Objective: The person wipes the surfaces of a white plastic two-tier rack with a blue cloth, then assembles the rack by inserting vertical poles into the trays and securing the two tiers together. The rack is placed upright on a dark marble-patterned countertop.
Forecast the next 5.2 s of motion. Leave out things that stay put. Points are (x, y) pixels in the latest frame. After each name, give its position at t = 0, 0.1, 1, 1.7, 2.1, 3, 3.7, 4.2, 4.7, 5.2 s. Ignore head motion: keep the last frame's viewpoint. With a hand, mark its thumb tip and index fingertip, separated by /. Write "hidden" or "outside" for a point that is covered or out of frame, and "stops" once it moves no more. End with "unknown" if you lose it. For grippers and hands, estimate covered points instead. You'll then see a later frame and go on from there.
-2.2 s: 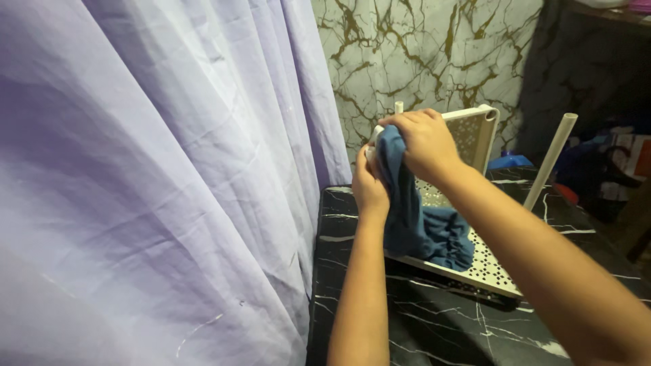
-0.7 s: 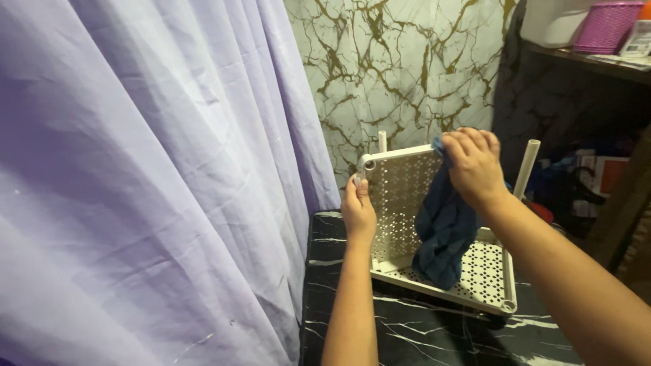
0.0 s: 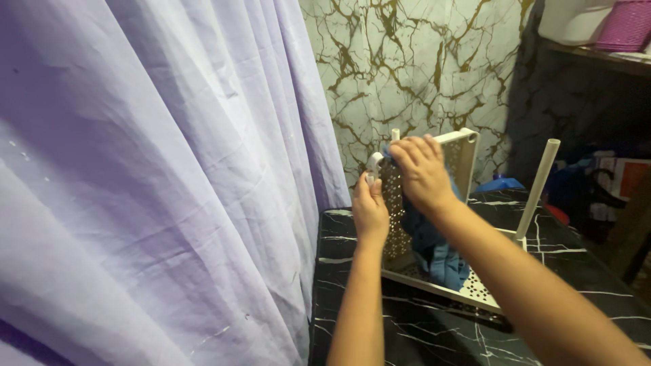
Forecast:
blue cloth: (432, 232) (437, 225) (408, 222) (426, 244) (417, 245) (434, 254) stops
white perforated plastic tray: (422, 201) (420, 202) (376, 202) (396, 200) (401, 200) (407, 200) stops
white rack base with upright poles: (455, 266) (451, 270) (414, 266) (436, 268) (439, 268) (444, 268) stops
left hand: (377, 179)/(368, 170) (371, 179)/(367, 173) (334, 203)/(332, 204) (354, 203)/(350, 200) (357, 201)/(354, 201) (361, 200)/(358, 197) stops
right hand: (404, 162)/(393, 146) (428, 155)/(416, 142) (415, 161)/(404, 138) (392, 253)/(364, 239) (385, 205)/(371, 191) (381, 250)/(372, 223) (380, 248)/(376, 224) (379, 248)/(371, 227) (375, 253)/(374, 220) (382, 249)/(376, 229)

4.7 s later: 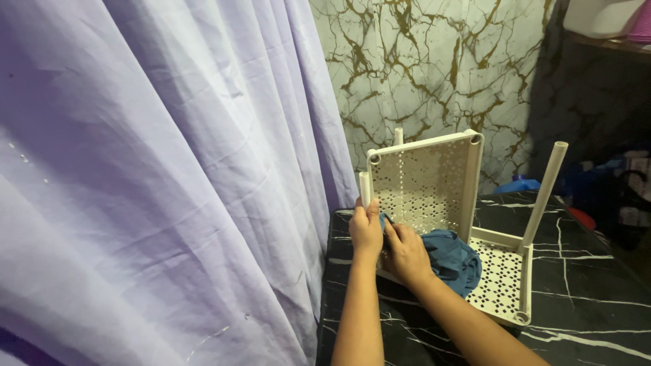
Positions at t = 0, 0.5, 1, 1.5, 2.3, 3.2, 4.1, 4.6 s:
blue cloth: (450, 259) (449, 260) (455, 258) (454, 259) (448, 253) (456, 253) (439, 245) (455, 248)
white perforated plastic tray: (422, 198) (421, 198) (431, 197) stops
left hand: (375, 200)/(371, 199) (373, 199)/(369, 196) (381, 200)/(377, 203) (380, 203)/(374, 196) (382, 200)/(377, 200) (385, 204)/(380, 218) (386, 202)/(382, 211) (386, 203)/(380, 201)
right hand: (386, 253)/(385, 220) (394, 250)/(387, 229) (389, 244)/(388, 211) (389, 232)/(389, 206) (412, 220)/(395, 202) (409, 225)/(396, 209) (419, 196)/(418, 176) (401, 227)/(393, 215)

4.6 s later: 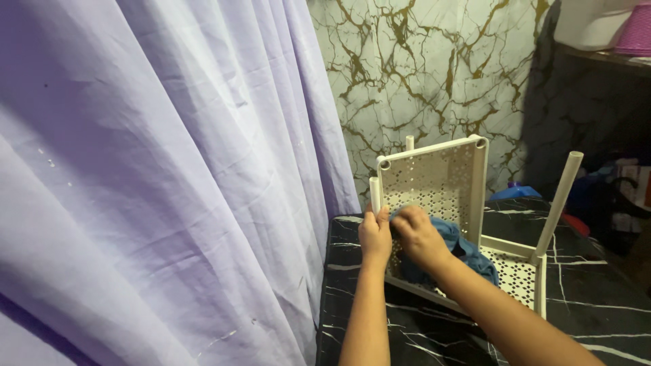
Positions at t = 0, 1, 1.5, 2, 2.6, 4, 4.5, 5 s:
blue cloth: (453, 252) (510, 265) (493, 271) (500, 271) (497, 272) (472, 241) (470, 243) (475, 259)
left hand: (386, 208)/(379, 206) (393, 208)/(386, 218) (393, 213)/(380, 207) (394, 224)/(381, 211) (391, 221)/(379, 213) (395, 223)/(382, 208) stops
right hand: (400, 232)/(393, 220) (467, 261)/(464, 257) (411, 269)/(410, 259) (437, 267)/(424, 261) (427, 269)/(420, 265) (463, 162)/(468, 147) (468, 180)/(470, 167) (470, 234)/(471, 224)

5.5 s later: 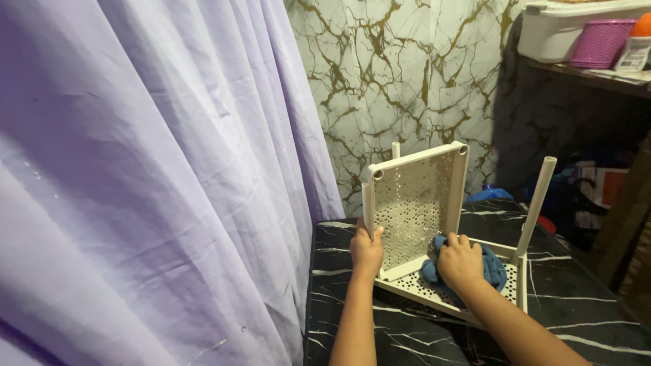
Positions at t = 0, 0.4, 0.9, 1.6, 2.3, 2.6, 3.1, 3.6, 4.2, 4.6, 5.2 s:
blue cloth: (468, 268) (473, 271) (463, 271) (465, 270) (474, 263) (481, 276) (476, 269) (479, 287) (452, 266) (458, 275) (447, 243)
white perforated plastic tray: (414, 211) (414, 212) (414, 213) (415, 215) (417, 215) (423, 219) (456, 188) (419, 192) (415, 221) (415, 220) (428, 227)
white rack base with upright poles: (451, 280) (452, 280) (451, 281) (451, 282) (450, 282) (451, 286) (443, 278) (435, 295) stops
left hand: (381, 228)/(370, 214) (381, 227)/(366, 214) (378, 228)/(366, 216) (377, 229)/(365, 217) (378, 229)/(364, 215) (378, 230)/(365, 219) (367, 221)/(349, 214) (438, 210)/(407, 178) (362, 193)/(371, 189) (363, 194)/(372, 193) (380, 196)/(384, 194)
right hand: (444, 256)/(446, 256) (428, 266)/(432, 265) (409, 275)/(399, 274) (416, 280)/(399, 273) (484, 233)/(484, 232) (471, 230)/(476, 217) (480, 224)/(506, 218) (405, 264)/(416, 250) (398, 212)/(405, 192) (402, 275)/(401, 256) (399, 204)/(396, 190)

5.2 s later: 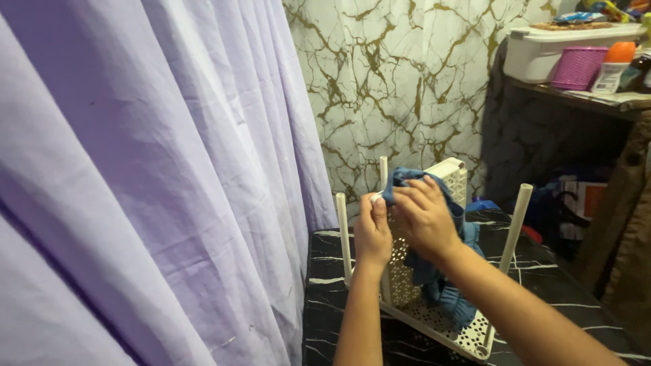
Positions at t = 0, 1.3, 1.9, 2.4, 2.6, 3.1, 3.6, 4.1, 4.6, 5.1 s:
blue cloth: (439, 244) (458, 225) (466, 248) (456, 272) (453, 271) (450, 269) (441, 256) (460, 274) (451, 266) (452, 263)
white perforated plastic tray: (422, 230) (424, 227) (428, 237) (418, 222) (420, 223) (423, 223) (419, 221) (415, 222) (402, 213) (396, 219)
left hand: (377, 199)/(381, 198) (376, 220)/(358, 222) (367, 226)/(376, 238) (361, 227)/(368, 233) (361, 227)/(367, 233) (360, 222)/(365, 232) (359, 220)/(363, 227) (385, 224)/(366, 228) (376, 245)/(366, 240) (371, 243)/(339, 239)
right hand: (395, 208)/(393, 195) (392, 220)/(384, 206) (441, 203)/(440, 189) (397, 270)/(402, 247) (392, 273)/(393, 257) (415, 293)/(398, 281) (406, 243)/(386, 226) (433, 297)/(403, 286) (399, 272)/(385, 255) (421, 235)/(427, 220)

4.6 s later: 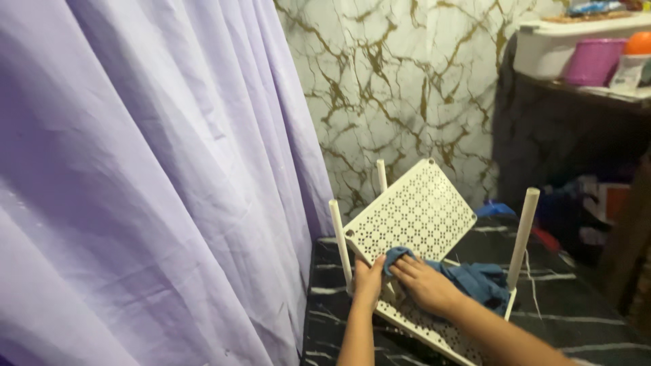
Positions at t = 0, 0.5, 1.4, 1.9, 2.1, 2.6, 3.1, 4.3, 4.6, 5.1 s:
blue cloth: (463, 279) (465, 274) (465, 265) (457, 268) (455, 271) (461, 270) (470, 267) (458, 270) stops
white perforated plastic tray: (411, 222) (405, 228) (404, 231) (407, 217) (415, 211) (428, 221) (416, 219) (403, 219) stops
left hand: (384, 256)/(374, 250) (379, 253)/(347, 249) (364, 249)/(342, 245) (359, 250)/(353, 251) (366, 250)/(337, 245) (366, 249)/(358, 249) (373, 247)/(368, 253) (369, 244)/(373, 255) (368, 244)/(372, 255) (368, 244)/(375, 250)
right hand: (408, 284)/(392, 266) (431, 245)/(438, 229) (439, 236)/(456, 224) (453, 227)/(458, 218) (452, 233)/(465, 216) (456, 231)/(478, 209) (443, 229)/(463, 209) (393, 280)/(383, 262) (392, 268)/(388, 253) (388, 268)/(379, 253)

